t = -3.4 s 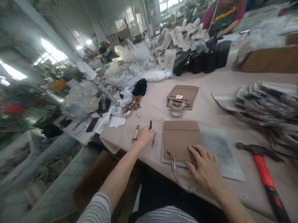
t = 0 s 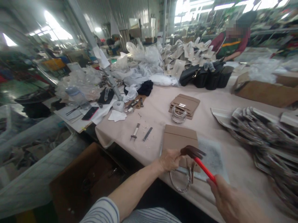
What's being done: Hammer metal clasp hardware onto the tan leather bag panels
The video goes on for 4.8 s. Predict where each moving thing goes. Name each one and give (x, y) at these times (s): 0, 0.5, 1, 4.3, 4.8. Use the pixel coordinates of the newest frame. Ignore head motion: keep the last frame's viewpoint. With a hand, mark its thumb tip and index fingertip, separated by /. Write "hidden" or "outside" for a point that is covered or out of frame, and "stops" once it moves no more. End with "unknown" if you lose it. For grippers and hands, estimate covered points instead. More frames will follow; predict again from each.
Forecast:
thin metal punch: (180, 156) (183, 152) (181, 153) (163, 130) (159, 130)
left hand: (183, 156)/(185, 155) (183, 156)/(183, 158) (184, 156)/(185, 159) (166, 130)/(168, 130) (179, 115)/(180, 115)

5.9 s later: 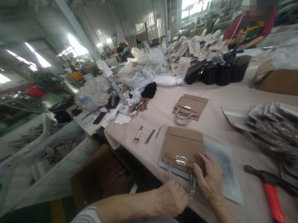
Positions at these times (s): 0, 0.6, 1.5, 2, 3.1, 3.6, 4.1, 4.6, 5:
tan leather bag panel with clasp: (183, 149) (183, 146) (183, 146) (183, 145) (185, 150) (186, 155) (190, 168) (194, 168) (191, 164)
two-pronged metal punch tool: (139, 134) (139, 134) (139, 134) (139, 128) (155, 138) (157, 143) (158, 153) (153, 153) (150, 155)
left hand: (186, 203)/(182, 199) (190, 208)/(186, 200) (155, 136)/(153, 132) (145, 134)/(142, 132) (162, 148)/(160, 145) (166, 150)/(164, 147) (168, 158)/(166, 156) (162, 157)/(164, 157) (160, 159)/(160, 159)
right hand: (195, 164)/(198, 154) (182, 163)/(181, 157) (178, 161)/(181, 153) (178, 161)/(181, 153) (186, 169)/(199, 164) (193, 192)/(200, 192) (168, 182)/(169, 181) (170, 180)/(168, 180) (170, 181)/(171, 176)

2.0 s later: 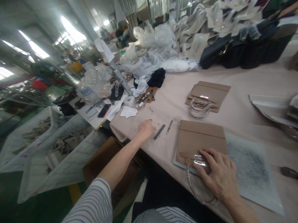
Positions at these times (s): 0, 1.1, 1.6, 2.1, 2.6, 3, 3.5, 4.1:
tan leather bag panel with clasp: (202, 142) (203, 147) (206, 153) (216, 171) (222, 173) (218, 168) (217, 170) (213, 169)
two-pronged metal punch tool: (149, 123) (171, 135) (174, 143) (178, 154) (176, 160) (175, 163) (177, 165) (174, 164)
left hand: (155, 128)/(152, 127) (178, 146)/(174, 142) (184, 149)/(179, 145) (187, 159)/(183, 155) (184, 161)/(183, 159) (183, 165)/(180, 161) (185, 169)/(182, 163) (184, 169)/(182, 165)
right hand: (198, 161)/(200, 152) (210, 172)/(223, 165) (221, 201)/(226, 197) (190, 187)/(188, 184) (193, 186)/(189, 184) (194, 188)/(192, 180) (194, 188)/(191, 188) (190, 187)/(187, 185)

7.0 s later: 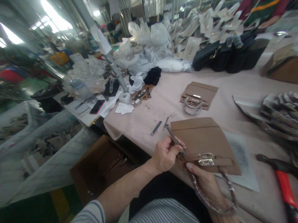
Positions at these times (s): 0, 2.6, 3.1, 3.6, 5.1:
red-handled claw hammer: (285, 185) hidden hidden (289, 179) (289, 179)
tan leather bag panel with clasp: (203, 144) (199, 141) (199, 141) (199, 141) (200, 137)
two-pronged metal punch tool: (175, 140) (185, 145) (186, 142) (184, 144) (200, 136)
left hand: (183, 145)/(182, 143) (186, 150)/(187, 148) (185, 150)/(186, 148) (186, 150)/(188, 147) (209, 141)/(208, 142)

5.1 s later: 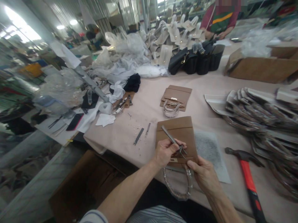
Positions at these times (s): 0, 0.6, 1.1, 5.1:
red-handled claw hammer: (247, 177) (247, 177) (247, 177) (248, 167)
tan leather bag panel with clasp: (177, 139) (176, 140) (175, 140) (174, 128)
right hand: (187, 161)/(184, 153) (186, 159)/(184, 152) (184, 157)/(182, 150) (211, 165)/(214, 158)

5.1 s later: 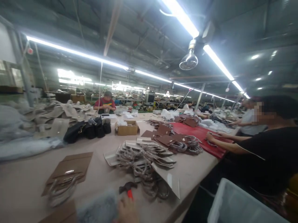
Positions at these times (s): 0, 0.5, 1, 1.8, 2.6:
tan leather bag panel with clasp: (60, 215) (60, 215) outside outside outside

